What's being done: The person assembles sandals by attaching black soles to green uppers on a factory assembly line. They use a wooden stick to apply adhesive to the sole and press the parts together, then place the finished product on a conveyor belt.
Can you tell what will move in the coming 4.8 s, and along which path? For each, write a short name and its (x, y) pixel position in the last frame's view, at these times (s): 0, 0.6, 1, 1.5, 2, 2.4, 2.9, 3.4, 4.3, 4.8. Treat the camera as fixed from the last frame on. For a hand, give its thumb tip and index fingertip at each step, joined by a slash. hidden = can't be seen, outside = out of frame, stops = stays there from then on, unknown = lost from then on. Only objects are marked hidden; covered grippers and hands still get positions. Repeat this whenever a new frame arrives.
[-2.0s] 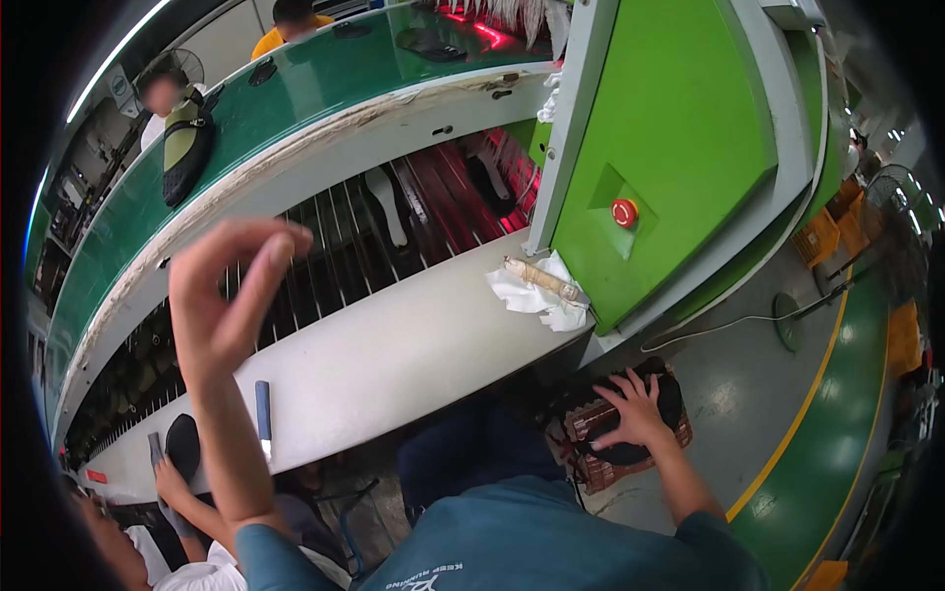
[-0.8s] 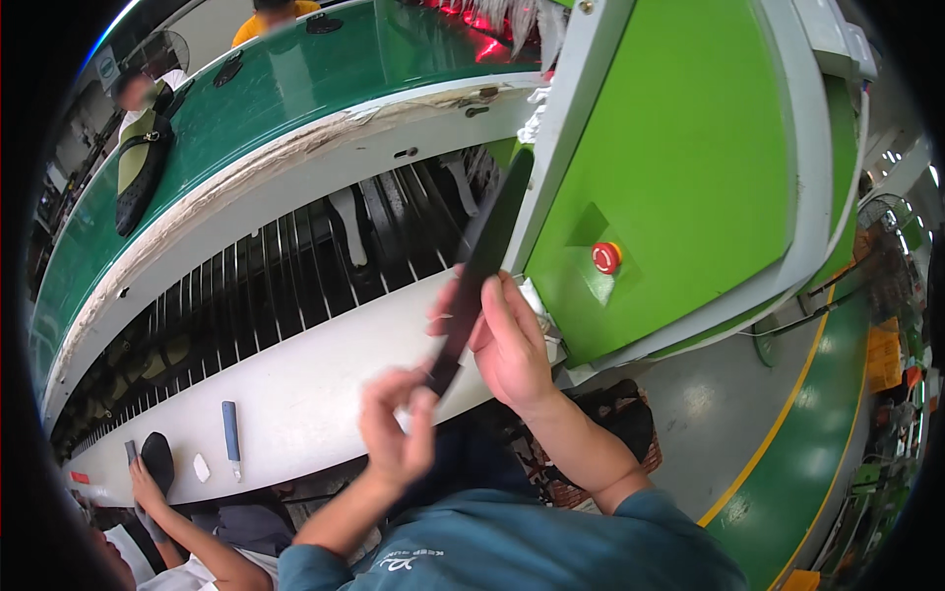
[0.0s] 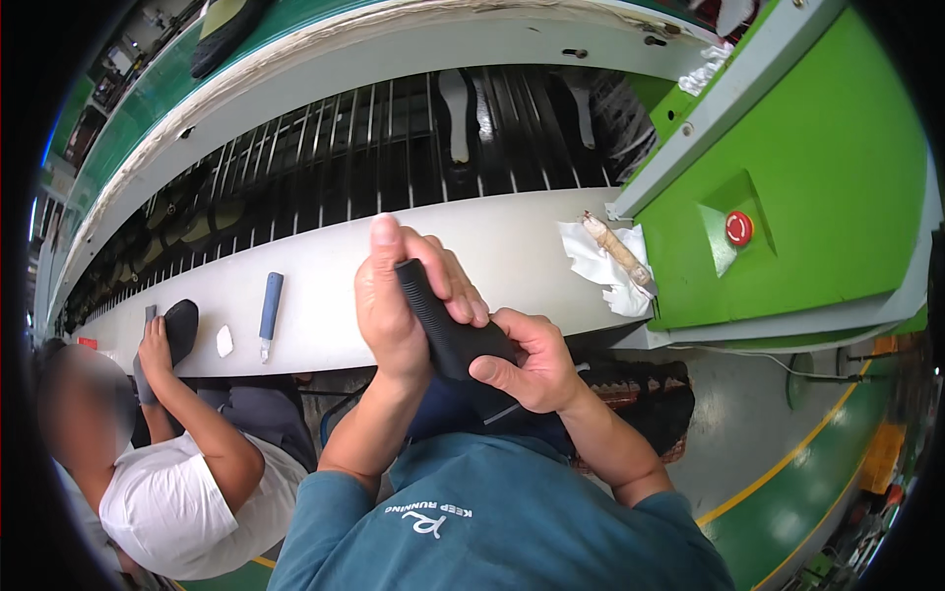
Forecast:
black rubber sole: (455, 337) (508, 226) (528, 233) (502, 274) (511, 293) (407, 338) (428, 319) (466, 352) (438, 299) (419, 307)
black sandal upper on green last: (456, 115) (456, 115) (456, 115) (370, 198) (437, 277) (428, 276) (428, 276) (442, 270) (438, 259) (447, 262)
left hand: (369, 225)/(437, 288) (419, 95)/(408, 80) (438, 74)/(431, 60) (318, 143)/(324, 142) (445, 264)/(419, 222) (432, 280)/(445, 225) (416, 272)/(445, 228) (457, 265)/(479, 229) (337, 261)/(465, 215) unknown
right hand: (470, 372)/(475, 348) (501, 272)/(501, 274) (495, 280)/(500, 282) (517, 263)/(514, 258) (565, 286)/(559, 255) (489, 367)/(490, 328) (488, 359)/(487, 326) (505, 343)/(496, 311) (473, 332)/(482, 338) (470, 332)/(473, 334)

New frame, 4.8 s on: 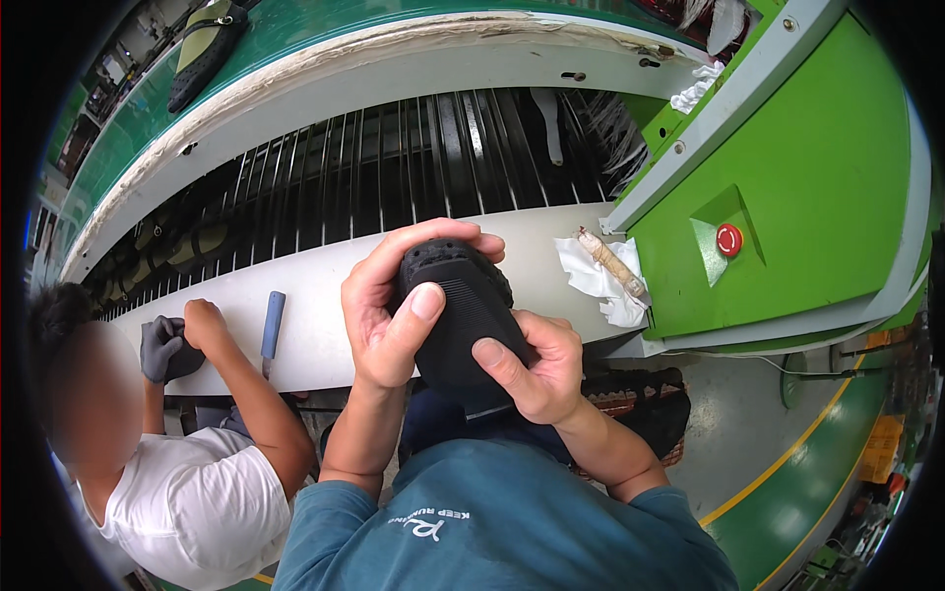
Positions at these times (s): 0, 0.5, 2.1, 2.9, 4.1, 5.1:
black rubber sole: (464, 331) (464, 329) (462, 336) (465, 341) (469, 355) (473, 263)
black sandal upper on green last: (447, 275) (447, 274) (447, 280) (445, 284) (449, 295) (450, 260)
right hand: (476, 345)/(478, 346) (476, 345)/(475, 340) (473, 354)/(470, 345) (474, 360)/(473, 347) (476, 361)/(482, 360) (440, 233)/(475, 236)

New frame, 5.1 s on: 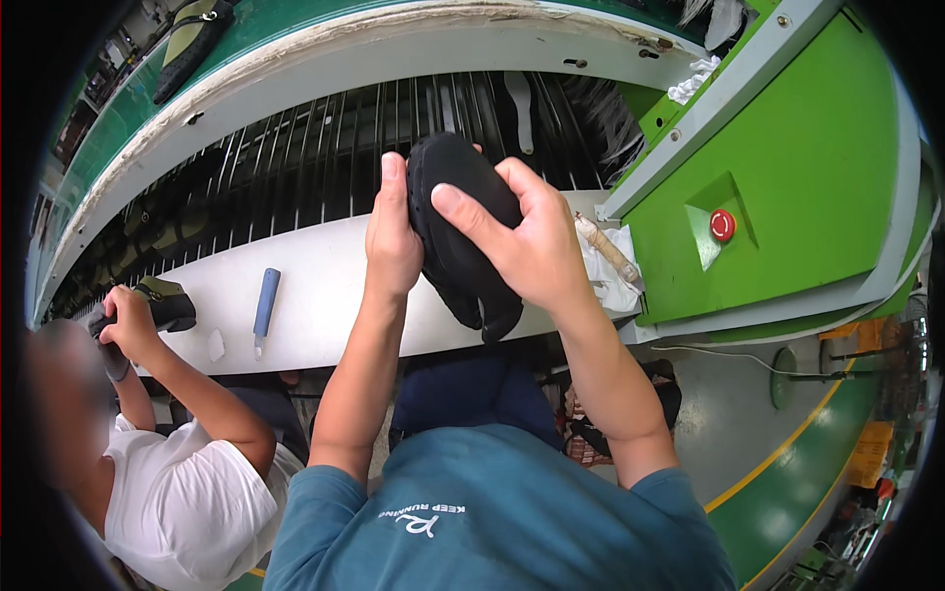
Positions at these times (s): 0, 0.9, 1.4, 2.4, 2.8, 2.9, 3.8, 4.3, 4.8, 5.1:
black rubber sole: (472, 233) (508, 219) (493, 214) (427, 285) (392, 319) (385, 325) (441, 337) (471, 315) (476, 308) (482, 310)
black sandal upper on green last: (447, 236) (473, 233) (467, 228) (419, 254) (389, 292) (383, 294) (432, 312) (458, 292) (459, 283) (467, 286)
left hand: (378, 157)/(461, 150) (435, 133)/(493, 150) (416, 126)/(482, 139) (347, 262)/(405, 216) (338, 308)/(364, 257) (331, 319)/(357, 266) (434, 340)/(425, 286) (458, 312)/(473, 250) (461, 303)/(466, 224) (472, 305)/(492, 238)
right hand: (442, 200)/(475, 209) (480, 166)/(508, 189) (471, 196)/(483, 168) (455, 285)/(465, 277) (418, 307)/(436, 301) (407, 311)/(428, 305) (441, 336)/(455, 267) (465, 297)/(440, 240) (476, 260)/(443, 224) (469, 284)/(451, 235)

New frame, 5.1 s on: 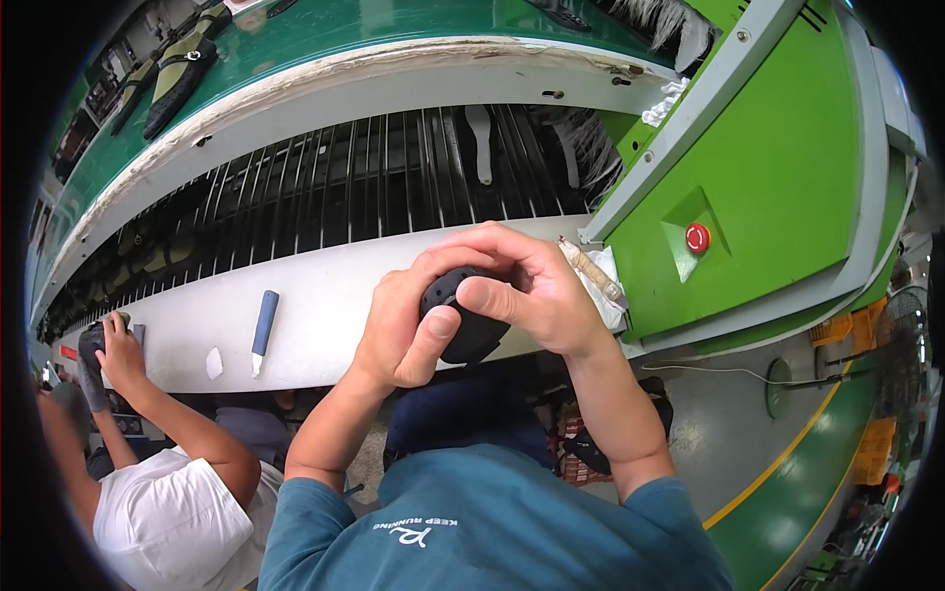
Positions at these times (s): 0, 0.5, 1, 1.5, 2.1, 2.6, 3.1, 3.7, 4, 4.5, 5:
black rubber sole: (472, 322) (465, 315) (444, 315) (406, 312) (466, 302) (478, 307) (437, 273) (398, 268) stops
black sandal upper on green last: (458, 300) (451, 296) (434, 291) (402, 288) (408, 290) (417, 280) (392, 254) (377, 254) stops
left hand: (463, 315)/(480, 257) (441, 314)/(462, 249) (449, 306)/(454, 256) (313, 326)/(329, 311) (403, 252)/(355, 220) (438, 263)/(380, 194) (410, 234)/(355, 174) (301, 218)/(352, 181) (310, 213)/(357, 179) (309, 215)/(357, 182) (388, 235)/(356, 185)
right hand: (460, 297)/(442, 255) (459, 277)/(436, 249) (440, 306)/(459, 250) (482, 343)/(488, 275) (436, 311)/(463, 249) (449, 298)/(473, 279) (402, 305)/(452, 227) (380, 285)/(406, 227) (384, 281)/(411, 219) (384, 286)/(412, 222) (392, 292)/(413, 231)

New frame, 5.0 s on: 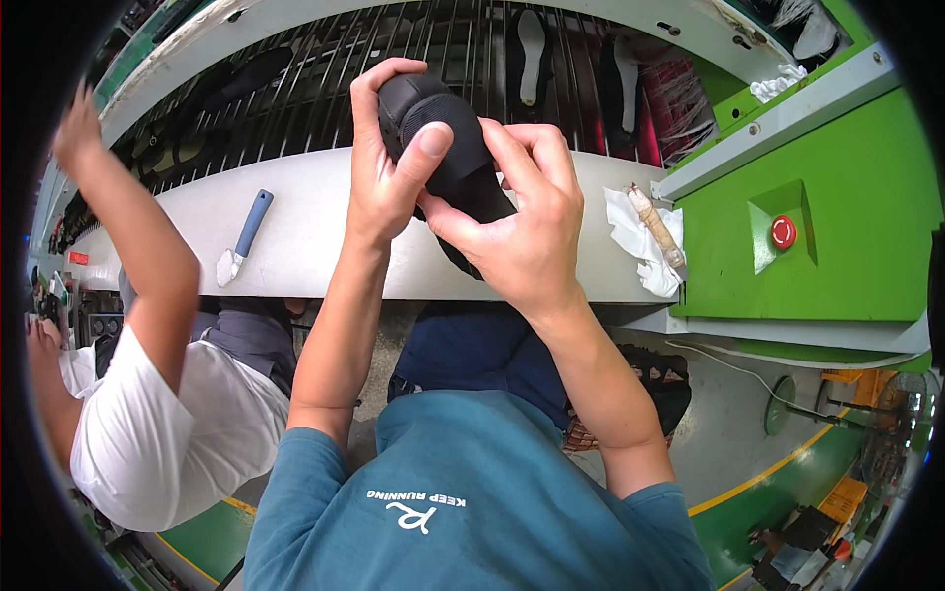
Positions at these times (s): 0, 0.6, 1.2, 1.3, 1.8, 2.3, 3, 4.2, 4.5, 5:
black rubber sole: (458, 170) (436, 196) (446, 268) (447, 280) (449, 291) (454, 295) (458, 292) (466, 282) (472, 280) (485, 274)
black sandal upper on green last: (431, 148) (411, 173) (454, 247) (461, 259) (457, 268) (466, 265) (466, 254) (475, 243) (479, 243) (497, 237)
left hand: (449, 127)/(415, 65) (395, 168)/(368, 97) (369, 257)/(357, 206) (378, 269)/(363, 225) (384, 283)/(380, 242) (387, 287)/(378, 244) (412, 282)/(398, 276) (472, 260)/(447, 221) (478, 265)/(448, 226) (477, 269)/(462, 222)
right hand: (437, 201)/(479, 131) (423, 225)/(451, 147) (413, 243)/(422, 223) (417, 261)/(427, 238) (413, 287)/(427, 261) (421, 282)/(442, 272) (482, 282)/(498, 267) (510, 258)/(522, 241) (507, 251)/(517, 238) (537, 260)/(534, 204)

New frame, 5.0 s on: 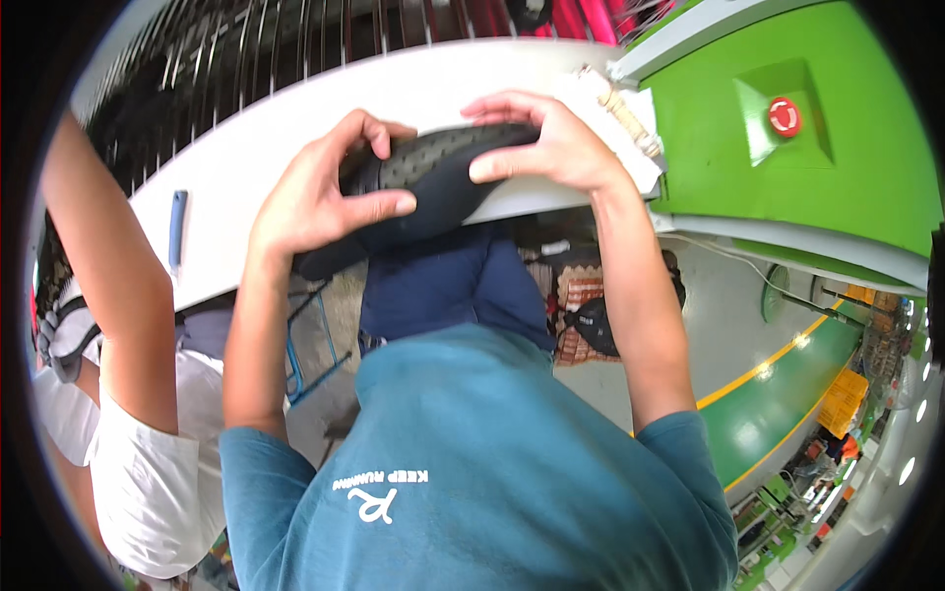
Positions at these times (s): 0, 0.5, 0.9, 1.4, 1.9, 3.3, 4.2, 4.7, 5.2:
black rubber sole: (421, 210) (398, 181) (420, 206) (406, 195) (400, 188) (416, 166) (436, 156) (450, 181) (449, 162)
black sandal upper on green last: (425, 163) (394, 154) (425, 159) (416, 150) (409, 147) (415, 128) (436, 119) (457, 139) (450, 124)
left hand: (407, 208)/(377, 157) (368, 205)/(299, 159) (371, 215)/(353, 179) (380, 202)/(355, 169) (375, 193)/(353, 165) (399, 154)/(376, 131) (417, 142)/(388, 120) (428, 184)/(390, 166) (428, 162)/(384, 146)
right hand: (480, 178)/(465, 113) (438, 221)/(442, 121) (447, 197)/(469, 166) (427, 183)/(453, 158) (410, 173)/(447, 148) (431, 149)/(466, 131) (446, 145)/(475, 94) (471, 190)/(491, 85) (465, 176)/(475, 84)

